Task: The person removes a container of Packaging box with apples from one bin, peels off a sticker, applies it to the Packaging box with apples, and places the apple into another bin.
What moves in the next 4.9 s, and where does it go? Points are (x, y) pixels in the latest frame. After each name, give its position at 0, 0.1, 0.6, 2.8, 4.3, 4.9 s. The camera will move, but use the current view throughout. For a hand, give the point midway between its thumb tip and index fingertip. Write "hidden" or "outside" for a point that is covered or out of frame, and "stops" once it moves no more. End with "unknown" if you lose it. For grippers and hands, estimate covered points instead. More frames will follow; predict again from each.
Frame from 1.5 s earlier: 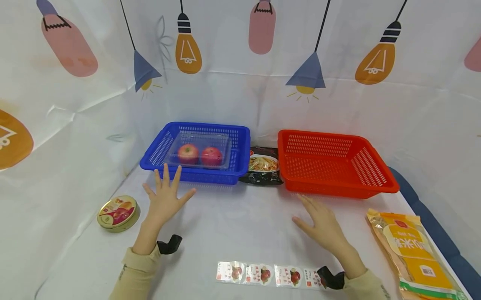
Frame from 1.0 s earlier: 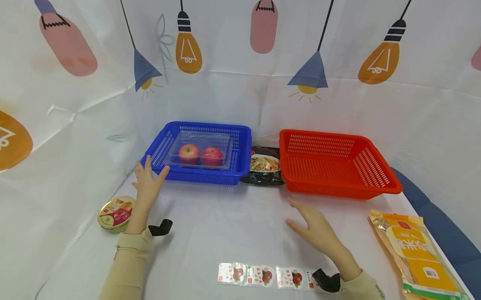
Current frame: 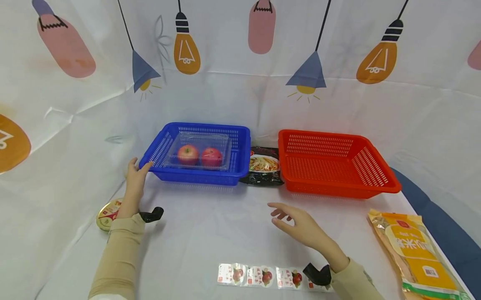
clear plastic box with two apples: (198, 152) (198, 152) (198, 152) (199, 152) (208, 143) (226, 153)
right hand: (270, 215) (266, 210) (254, 176) (223, 155) (241, 148) unknown

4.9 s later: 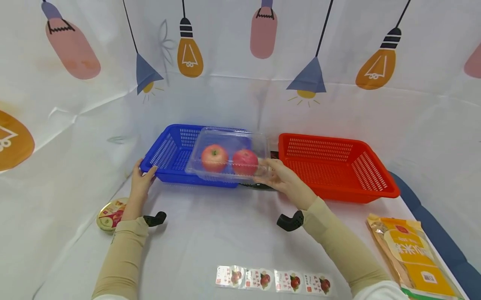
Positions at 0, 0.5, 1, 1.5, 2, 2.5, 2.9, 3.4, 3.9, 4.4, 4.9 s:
clear plastic box with two apples: (226, 155) (241, 164) (253, 177) (264, 198) (266, 214) (263, 218) stops
left hand: (144, 162) (145, 163) (144, 163) (144, 163) (144, 163) (144, 163) (144, 163) (145, 162) (141, 163) (141, 174) (211, 254)

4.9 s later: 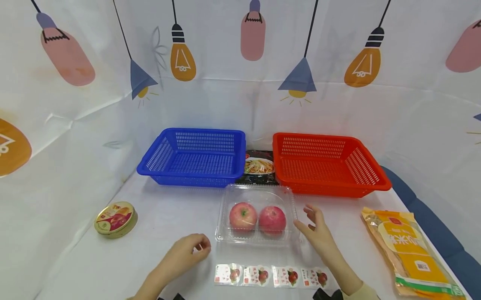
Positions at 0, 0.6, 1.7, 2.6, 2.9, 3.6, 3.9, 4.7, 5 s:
strip of stickers on backing sheet: (272, 276) (272, 276) (289, 272) (241, 276) (241, 279) (254, 286) (256, 289) (260, 290) (266, 288)
left hand: (208, 252) (226, 272) (224, 281) (222, 276) (224, 278) (227, 278) (227, 277) (219, 274) (216, 272)
right hand: (302, 215) (266, 247) (238, 276) (236, 273) (228, 269) (227, 266) (230, 272) (234, 277) (237, 265)

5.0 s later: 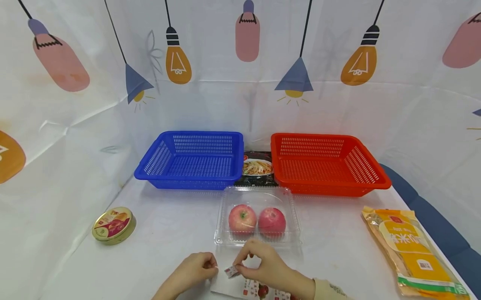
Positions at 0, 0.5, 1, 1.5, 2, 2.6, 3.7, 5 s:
apple label sticker: (233, 271) (241, 230) (248, 209) (254, 200) (257, 205) (256, 206) (256, 207) (263, 209)
left hand: (215, 276) (240, 243) (250, 213) (253, 204) (253, 213) (254, 208) (226, 202) (228, 219)
right hand: (236, 269) (245, 233) (258, 213) (259, 207) (262, 211) (261, 209) (290, 204) (307, 222)

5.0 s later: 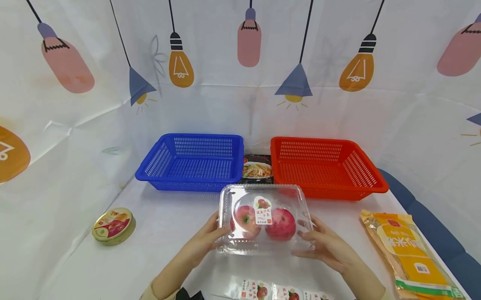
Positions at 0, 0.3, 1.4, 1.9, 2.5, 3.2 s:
clear plastic box with two apples: (264, 219) (278, 204) (319, 164) (323, 153) (316, 157) hidden
apple label sticker: (263, 210) (278, 196) (317, 154) (320, 143) (313, 150) hidden
left hand: (228, 220) (241, 207) (266, 172) (275, 178) stops
right hand: (306, 224) (321, 207) (364, 173) (362, 155) (350, 156) unknown

